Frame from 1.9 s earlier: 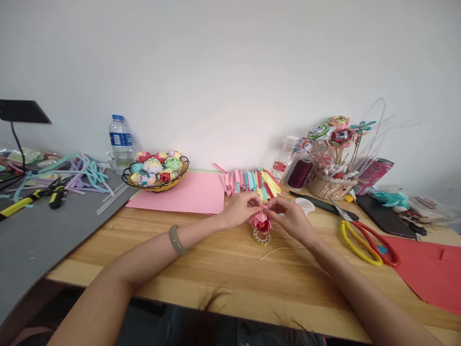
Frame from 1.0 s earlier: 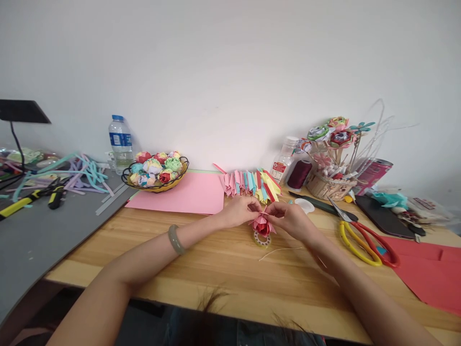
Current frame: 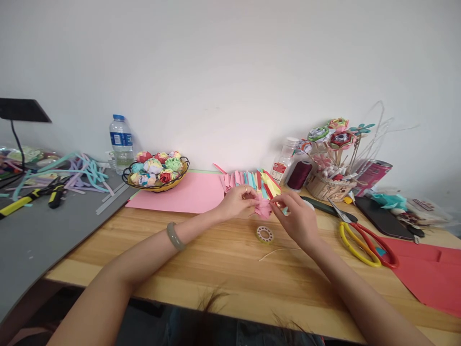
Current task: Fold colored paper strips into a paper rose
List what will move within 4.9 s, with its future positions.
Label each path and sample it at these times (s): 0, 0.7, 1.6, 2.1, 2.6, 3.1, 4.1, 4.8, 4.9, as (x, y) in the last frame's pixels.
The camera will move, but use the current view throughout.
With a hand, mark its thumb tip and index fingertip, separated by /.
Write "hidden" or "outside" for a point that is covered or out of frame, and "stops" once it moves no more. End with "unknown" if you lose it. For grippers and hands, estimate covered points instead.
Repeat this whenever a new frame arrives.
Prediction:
pink and red paper rose: (263, 208) (264, 206) (263, 202) (262, 205) (262, 205) (262, 207) (261, 202) (263, 196) (263, 194)
left hand: (261, 203)/(258, 202) (263, 210)/(265, 215) (265, 210)/(263, 190) (269, 213)/(261, 194) (269, 214)/(261, 196) (267, 213)/(266, 200) (255, 209)/(264, 184) (262, 204)/(264, 181) (262, 202)/(262, 182)
right hand: (273, 204)/(271, 206) (270, 201)/(270, 207) (275, 200)/(275, 204) (275, 200)/(276, 207) (275, 200)/(275, 209) (275, 211)/(265, 201) (270, 211)/(264, 209) (279, 203)/(274, 199) (278, 204)/(275, 196)

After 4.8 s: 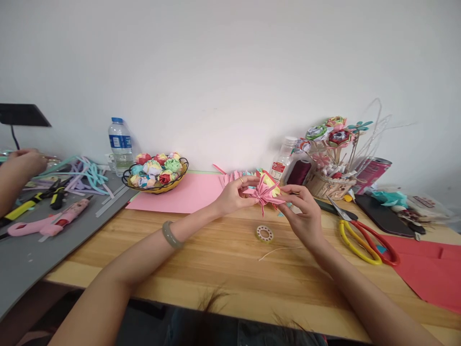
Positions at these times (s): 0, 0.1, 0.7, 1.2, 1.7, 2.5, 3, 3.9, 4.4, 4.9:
pink and red paper rose: (262, 195) (262, 193) (264, 197) (266, 199) (262, 215) (260, 215) (260, 216) (259, 216) (259, 218) (259, 222)
left hand: (261, 203)/(263, 181) (260, 201)/(261, 181) (258, 190)/(261, 189) (250, 186)/(254, 184) (266, 213)/(262, 207) (259, 210)/(259, 206) (259, 210)/(258, 206) (258, 210)/(259, 207) (261, 211)/(258, 212) (260, 213)/(259, 211)
right hand: (278, 202)/(273, 198) (277, 203)/(273, 195) (280, 200)/(278, 200) (282, 198)/(281, 199) (265, 209)/(262, 207) (263, 209)/(258, 207) (263, 210)/(259, 208) (263, 209)/(261, 210) (263, 209)/(263, 214) (261, 213)/(261, 214)

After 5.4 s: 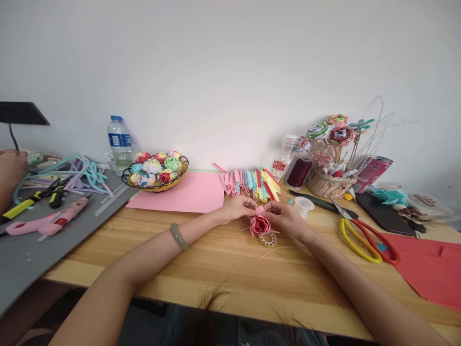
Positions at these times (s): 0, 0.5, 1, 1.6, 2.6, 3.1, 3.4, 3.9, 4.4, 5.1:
pink and red paper rose: (260, 223) (260, 223) (259, 216) (262, 203) (262, 200) (262, 203) (262, 202) (261, 202) (277, 238) (276, 237)
left hand: (261, 215)/(259, 212) (264, 214)/(258, 213) (257, 203)/(262, 201) (264, 202)/(260, 200) (264, 198)/(256, 199) (268, 204)/(262, 203) (267, 204)/(259, 203) (263, 194)/(258, 200) (267, 205)/(265, 209) (282, 241)/(278, 238)
right hand: (260, 214)/(261, 215) (261, 213)/(263, 216) (271, 209)/(269, 212) (272, 201)/(272, 202) (271, 199)/(272, 204) (271, 200)/(271, 206) (271, 201)/(273, 207) (277, 204)/(270, 208) (270, 199)/(268, 202) (270, 200)/(268, 200)

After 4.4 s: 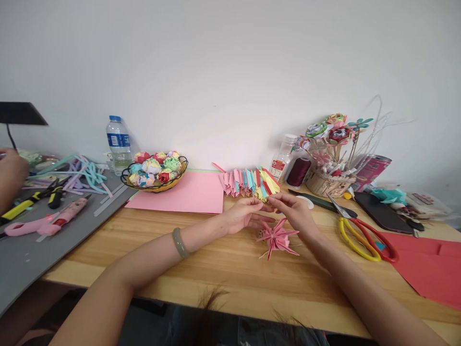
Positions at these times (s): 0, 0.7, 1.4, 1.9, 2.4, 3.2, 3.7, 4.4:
pink and red paper rose: (276, 237) (275, 236) (270, 230) (267, 211) (266, 214) (262, 219) (262, 215) (262, 215)
left hand: (266, 205)/(264, 208) (281, 240)/(277, 237) (275, 249)/(274, 239) (265, 201)/(261, 201) (264, 202)/(260, 200) (263, 205)/(269, 204) (260, 204)/(264, 204) (257, 206)/(262, 207)
right hand: (269, 199)/(267, 201) (269, 199)/(267, 200) (274, 195)/(271, 200) (280, 192)/(271, 200) (268, 200)/(267, 205) (263, 208)/(264, 207) stops

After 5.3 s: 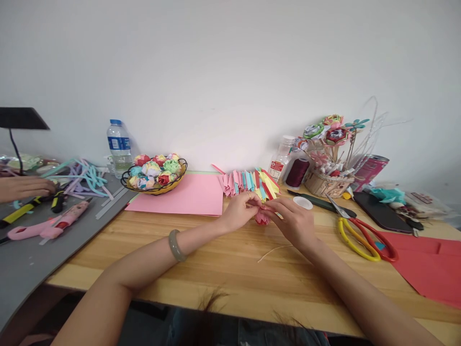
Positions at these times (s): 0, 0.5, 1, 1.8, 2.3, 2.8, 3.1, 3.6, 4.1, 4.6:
pink and red paper rose: (261, 215) (261, 216) (261, 217) (262, 217) (262, 218) (264, 218) (265, 219) (263, 221) (259, 225) (258, 226)
left hand: (256, 209)/(262, 208) (256, 209)/(262, 209) (255, 209)/(261, 209) (257, 209)/(263, 207) (262, 210)/(263, 206) (266, 210)/(263, 207) (267, 212)/(264, 210) (268, 210)/(262, 208) (264, 214)/(260, 212) (259, 213)/(260, 214)
right hand: (265, 211)/(265, 208) (263, 213)/(263, 209) (263, 212)/(262, 208) (263, 212)/(264, 209) (263, 210)/(269, 213) (264, 211)/(268, 211) (265, 212)/(268, 213) (265, 211)/(265, 210) (260, 214)/(264, 214) (263, 215)/(265, 218)

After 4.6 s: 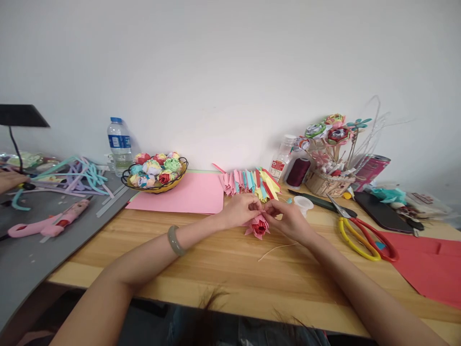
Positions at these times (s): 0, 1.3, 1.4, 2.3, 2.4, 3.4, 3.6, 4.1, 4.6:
pink and red paper rose: (259, 225) (263, 206) (263, 206) (261, 207) (261, 211) (265, 199) (270, 207) (266, 217) (260, 219)
left hand: (260, 212)/(261, 214) (263, 216)/(261, 201) (263, 216)/(260, 203) (268, 211)/(261, 203) (270, 213)/(263, 205) (281, 221)/(264, 197) (281, 225)/(276, 204) (264, 198)/(266, 208) (267, 206)/(264, 212)
right hand: (264, 215)/(266, 217) (269, 203)/(271, 214) (268, 204)/(271, 214) (270, 206)/(272, 216) (271, 208)/(274, 218) (281, 203)/(273, 201) (282, 197)/(274, 194) (268, 203)/(264, 208) (264, 205)/(263, 214)

